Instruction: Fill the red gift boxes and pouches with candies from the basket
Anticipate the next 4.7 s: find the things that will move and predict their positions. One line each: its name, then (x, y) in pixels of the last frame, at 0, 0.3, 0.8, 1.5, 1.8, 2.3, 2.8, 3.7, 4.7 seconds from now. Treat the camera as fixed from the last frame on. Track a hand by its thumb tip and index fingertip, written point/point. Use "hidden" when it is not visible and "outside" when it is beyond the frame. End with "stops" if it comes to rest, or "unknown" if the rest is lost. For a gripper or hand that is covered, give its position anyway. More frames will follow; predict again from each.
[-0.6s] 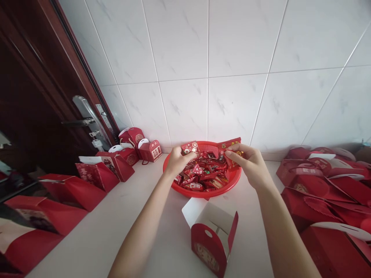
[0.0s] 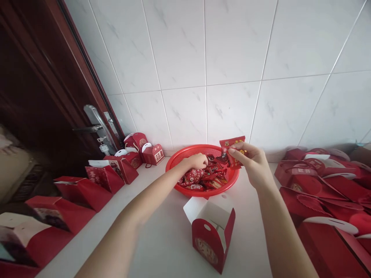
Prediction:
red snack packet with yellow lettering: (233, 150) (231, 151) (238, 150) (240, 149) (243, 149) (236, 160) (254, 164) (257, 163) (255, 161)
dark red foil-wrapped candy: (224, 158) (222, 157) (228, 156) (229, 155) (232, 154) (228, 167) (242, 171) (243, 168) (243, 167)
right hand: (228, 148)/(230, 153) (226, 149)/(228, 154) (232, 147)/(231, 152) (234, 146)/(234, 151) (239, 146)/(240, 150) (233, 157)/(236, 162) (253, 158)/(254, 163) stops

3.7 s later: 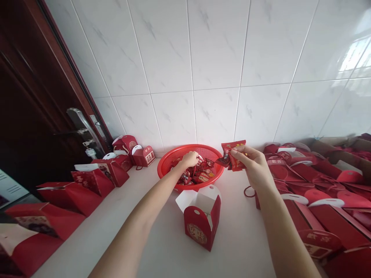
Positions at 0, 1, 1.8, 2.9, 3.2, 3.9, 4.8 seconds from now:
left hand: (202, 160)/(201, 158) (199, 184)/(199, 179) (194, 164)/(191, 163) (179, 163)/(177, 164) unknown

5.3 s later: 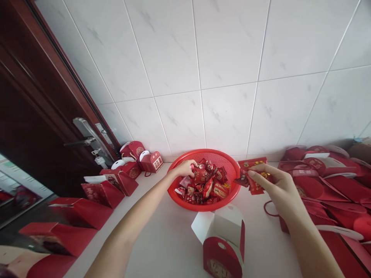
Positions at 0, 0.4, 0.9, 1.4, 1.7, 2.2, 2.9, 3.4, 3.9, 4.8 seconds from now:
red cardboard gift box: (223, 244) (223, 244) (223, 244) (223, 244) (223, 244) (223, 244) (232, 265) (232, 269) (231, 277) (231, 277)
red snack packet with yellow lettering: (254, 174) (259, 174) (262, 177) (251, 190) (258, 204) (240, 204) (243, 231) (237, 228) (254, 228) (270, 219)
small red candy packet with white label: hidden (194, 166) (191, 173) (210, 198) (219, 202) (221, 203) hidden hidden (222, 231) (225, 240)
dark red foil-wrapped candy: (242, 180) (246, 181) (248, 184) (243, 196) (252, 204) (232, 211) (234, 246) (226, 244) (246, 246) (263, 237)
left hand: (192, 177)/(197, 168) (195, 172)/(198, 159) (195, 169)/(192, 169) (214, 191)/(211, 190) (216, 197)/(210, 199) (220, 219)/(219, 217) (211, 263)/(211, 271) (221, 246)/(221, 235) (221, 225)/(227, 227) (215, 232)/(229, 235)
right hand: (247, 170)/(248, 175) (252, 170)/(251, 174) (255, 175)/(253, 180) (254, 189)/(255, 193) (259, 196)/(262, 201) (234, 203)/(237, 203) (234, 236)/(234, 242) (225, 235)/(229, 240) (241, 233)/(246, 238) (265, 226)/(269, 226)

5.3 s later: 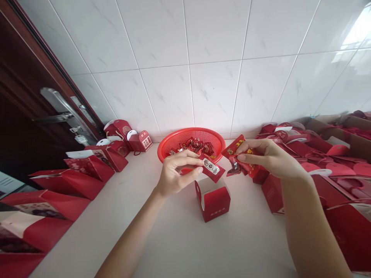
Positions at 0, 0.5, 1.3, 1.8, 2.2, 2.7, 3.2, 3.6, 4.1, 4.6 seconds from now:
red snack packet with yellow lettering: (240, 154) (240, 154) (222, 153) (225, 155) (236, 148) (235, 148) (223, 147) (236, 142) (230, 145) (220, 145)
small red candy packet with white label: (212, 168) (211, 181) hidden hidden hidden hidden hidden hidden hidden hidden
dark red foil-wrapped candy: (235, 166) (234, 166) (209, 155) (207, 151) (209, 178) hidden hidden hidden hidden hidden
small red-orange candy packet: hidden hidden hidden hidden (236, 160) (235, 162) (217, 160) (205, 164) hidden hidden
left hand: (201, 168)/(206, 166) (206, 179)/(211, 183) (211, 162)/(212, 157) (204, 157)/(204, 151) (205, 181)/(210, 178) (216, 170)/(219, 173) (221, 161)/(221, 161) (210, 169)/(211, 163) (206, 181)/(208, 186) (217, 158)/(217, 154)
right hand: (235, 156)/(238, 161) (234, 156)/(238, 161) (214, 150)/(214, 157) (214, 153)/(214, 158) (227, 146)/(227, 150) (226, 146)/(226, 151) (216, 146)/(213, 150) (230, 138)/(228, 144) (225, 142)/(221, 148) (221, 144)/(222, 120)

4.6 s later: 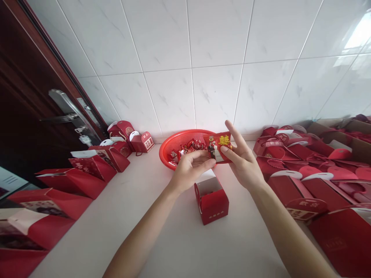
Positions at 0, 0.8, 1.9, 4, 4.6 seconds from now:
red cardboard gift box: (212, 201) (212, 201) (213, 209) (212, 203) (211, 203)
red snack packet with yellow lettering: (221, 147) (215, 148) (210, 195) (211, 201) (213, 198)
left hand: (218, 159)/(218, 156) (207, 151)/(208, 148) (212, 223)/(215, 188) (210, 218)/(204, 194) (209, 199)/(192, 197)
right hand: (222, 145)/(223, 123) (222, 144)/(220, 143) (213, 181)/(214, 183) (216, 195)/(215, 201) (223, 188)/(229, 191)

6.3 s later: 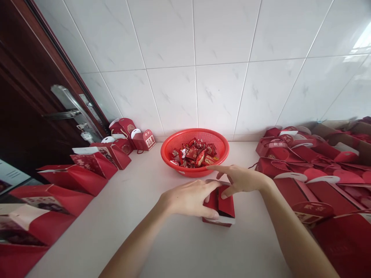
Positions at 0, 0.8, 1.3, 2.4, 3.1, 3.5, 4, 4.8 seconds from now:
red cardboard gift box: (219, 205) (219, 206) (219, 204) (216, 196) (215, 195) (216, 194) (218, 194) (220, 195)
left hand: (219, 218)/(222, 194) (217, 208)/(208, 205) (214, 209)/(207, 206) (209, 187)/(206, 190) (207, 189)/(207, 185) (208, 189)/(207, 185) (210, 194)/(211, 186) (203, 195)/(206, 186)
right hand: (221, 199)/(207, 168) (223, 198)/(212, 180) (222, 197)/(214, 181) (224, 187)/(217, 178) (222, 189)/(216, 181) (222, 190)/(216, 184) (220, 187)/(216, 186) (225, 187)/(223, 189)

